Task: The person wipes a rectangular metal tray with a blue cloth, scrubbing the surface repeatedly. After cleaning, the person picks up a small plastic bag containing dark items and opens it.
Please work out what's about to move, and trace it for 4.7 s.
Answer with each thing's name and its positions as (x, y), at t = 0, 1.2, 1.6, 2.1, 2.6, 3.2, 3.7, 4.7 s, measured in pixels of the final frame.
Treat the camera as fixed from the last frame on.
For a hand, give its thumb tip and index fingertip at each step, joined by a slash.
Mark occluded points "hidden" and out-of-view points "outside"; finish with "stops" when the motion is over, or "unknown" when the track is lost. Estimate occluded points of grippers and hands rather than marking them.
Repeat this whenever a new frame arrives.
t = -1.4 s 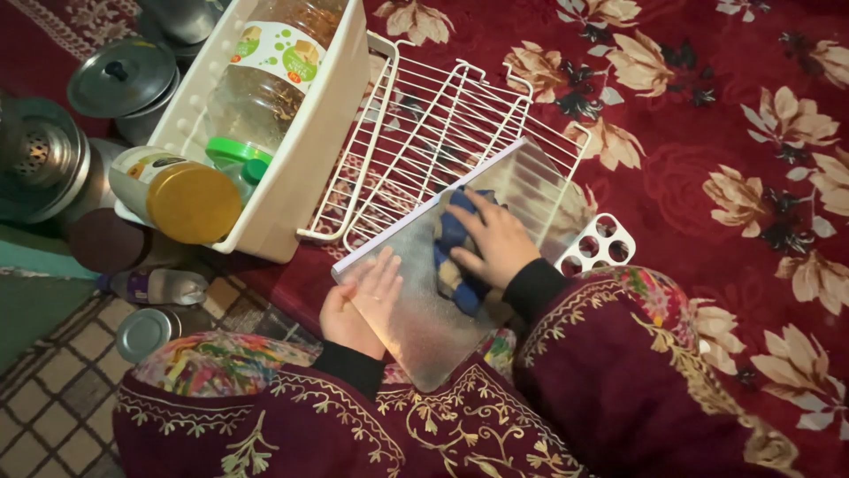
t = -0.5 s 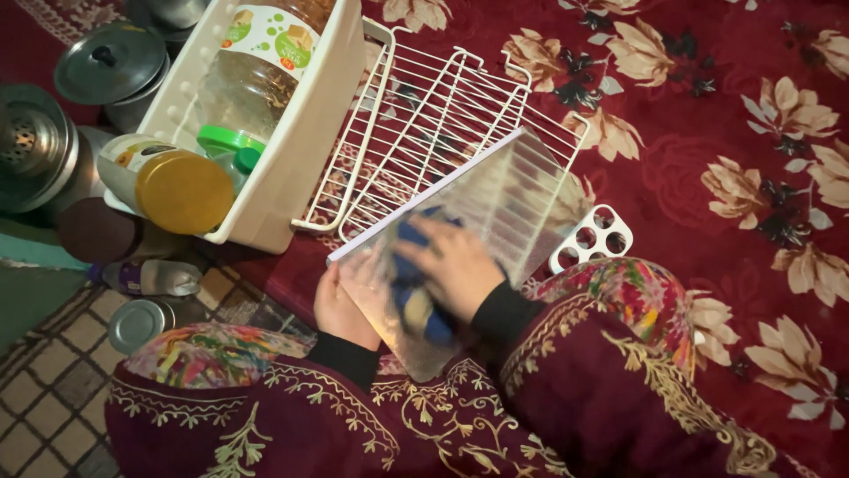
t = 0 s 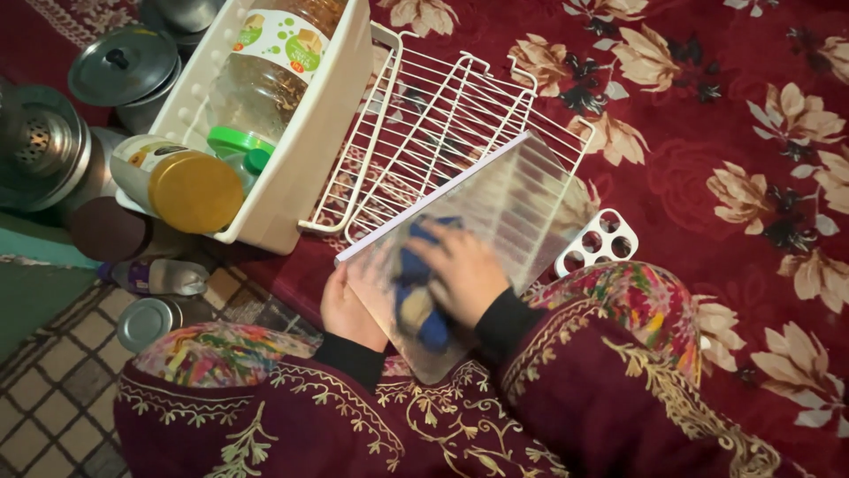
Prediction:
blue and beige cloth: (424, 279) (446, 258) (418, 284) (406, 295) (407, 295) (408, 290) (409, 296) (460, 251)
left hand: (343, 261)/(374, 241) (340, 255)/(366, 240) (322, 255)/(364, 230) (333, 257)/(362, 230) stops
right hand: (431, 282)/(407, 240) (453, 249)/(451, 221) (424, 281)/(414, 254) (415, 303)/(398, 271) (410, 308)/(392, 278) (412, 301)/(398, 266) (410, 309)/(396, 277) (464, 249)/(457, 221)

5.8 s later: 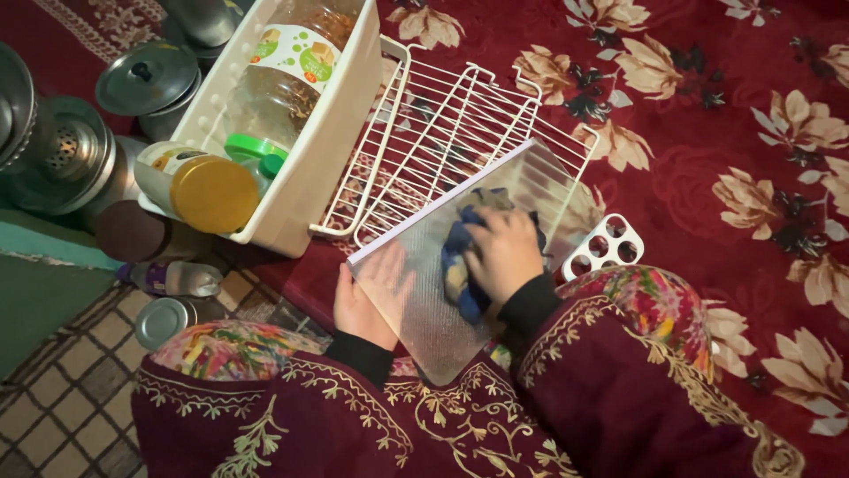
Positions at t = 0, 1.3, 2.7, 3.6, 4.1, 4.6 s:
blue and beige cloth: (474, 252) (432, 266) (475, 242) (434, 268) (433, 273) (431, 292)
right hand: (469, 252)/(466, 231) (427, 290)/(409, 262) (469, 243)/(473, 218) (428, 278)/(421, 249) (426, 288)/(419, 258) (418, 310)/(415, 282)

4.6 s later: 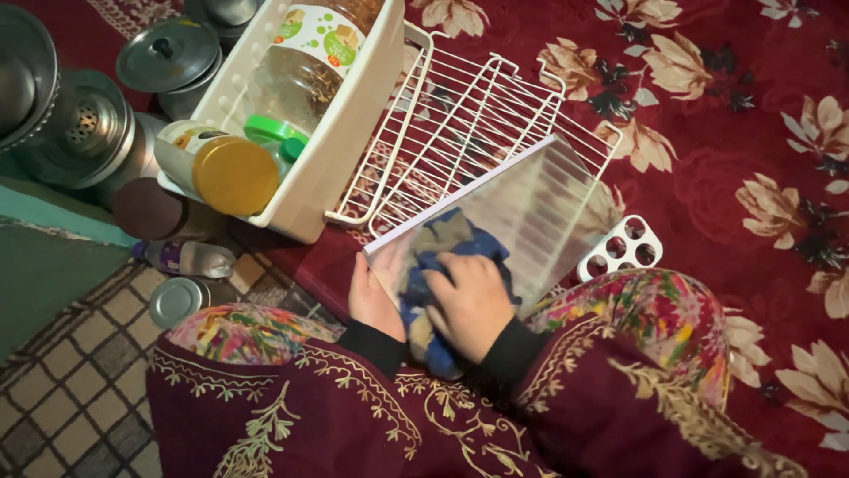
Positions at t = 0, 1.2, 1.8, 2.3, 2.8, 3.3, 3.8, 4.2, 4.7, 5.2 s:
blue and beige cloth: (444, 287) (443, 294) (449, 270) (445, 278) (448, 276) (451, 267) (479, 238) (485, 230) (479, 258) (487, 267)
right hand: (431, 305)/(429, 277) (429, 303)/(438, 277) (437, 276)/(447, 250) (431, 289)/(439, 259) (431, 291)/(432, 258) (441, 279)/(441, 247) (469, 242)/(478, 213) (479, 230)/(484, 201) (478, 272)/(464, 227) (482, 294)/(462, 241)

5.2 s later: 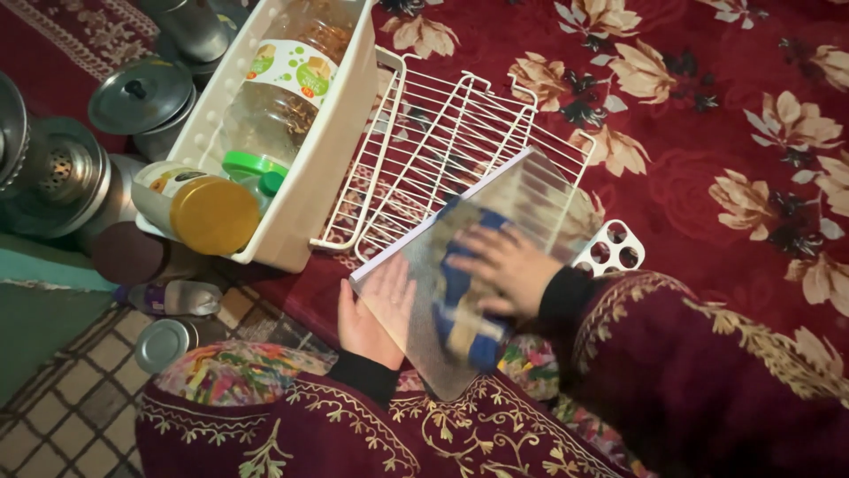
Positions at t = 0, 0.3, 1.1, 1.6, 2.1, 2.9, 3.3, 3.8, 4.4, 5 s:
blue and beige cloth: (474, 280) (488, 245) (475, 250) (482, 248) (482, 245) (520, 226) (483, 268) (477, 272) (443, 281) (441, 280)
right hand: (471, 307)/(447, 257) (490, 271)/(483, 214) (469, 265)/(460, 219) (482, 250)/(465, 219) (488, 264)/(467, 220) (525, 229)/(523, 195) (491, 283)/(463, 247) (483, 282)/(456, 247) (447, 304)/(419, 263) (451, 301)/(412, 264)

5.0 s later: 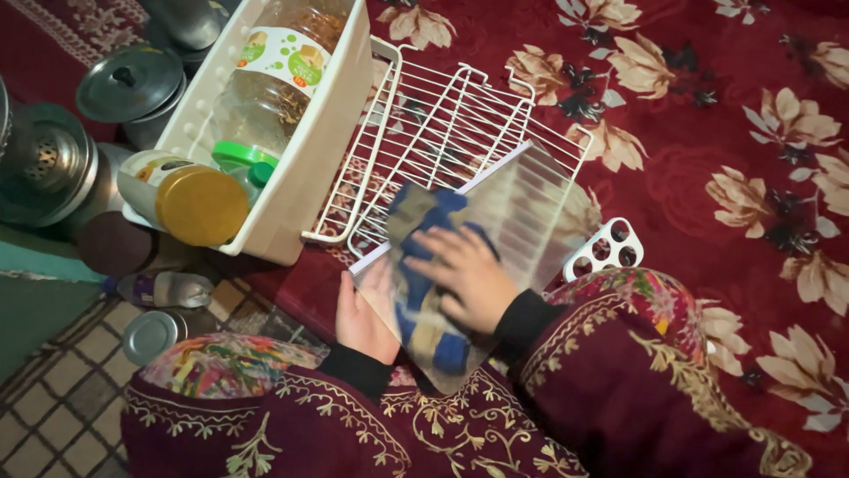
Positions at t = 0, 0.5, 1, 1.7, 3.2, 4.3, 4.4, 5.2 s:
blue and beige cloth: (434, 276) (467, 245) (471, 241) (469, 244) (472, 233) (463, 237) (479, 232) (447, 263)
right hand: (444, 297)/(403, 259) (467, 263)/(454, 218) (464, 248)/(466, 210) (463, 257)/(457, 218) (469, 241)/(469, 204) (462, 251)/(462, 207) (476, 246)/(484, 204) (452, 284)/(430, 233)

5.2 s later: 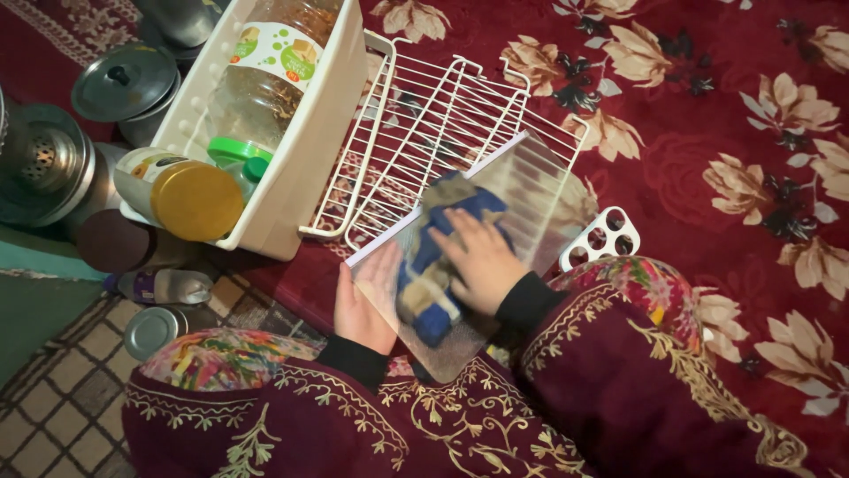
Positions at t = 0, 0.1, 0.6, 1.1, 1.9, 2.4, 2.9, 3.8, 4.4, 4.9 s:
blue and beige cloth: (446, 256) (437, 260) (428, 268) (461, 247) (417, 276) (448, 256) (469, 233) (416, 279) (418, 277) (459, 243)
right hand: (451, 277)/(428, 226) (450, 284)/(413, 242) (450, 279)/(404, 262) (470, 270)/(433, 228) (434, 302)/(389, 269) (455, 278)/(419, 237) (476, 253)/(449, 214) (432, 299)/(387, 281) (432, 296)/(389, 278) (467, 258)/(431, 226)

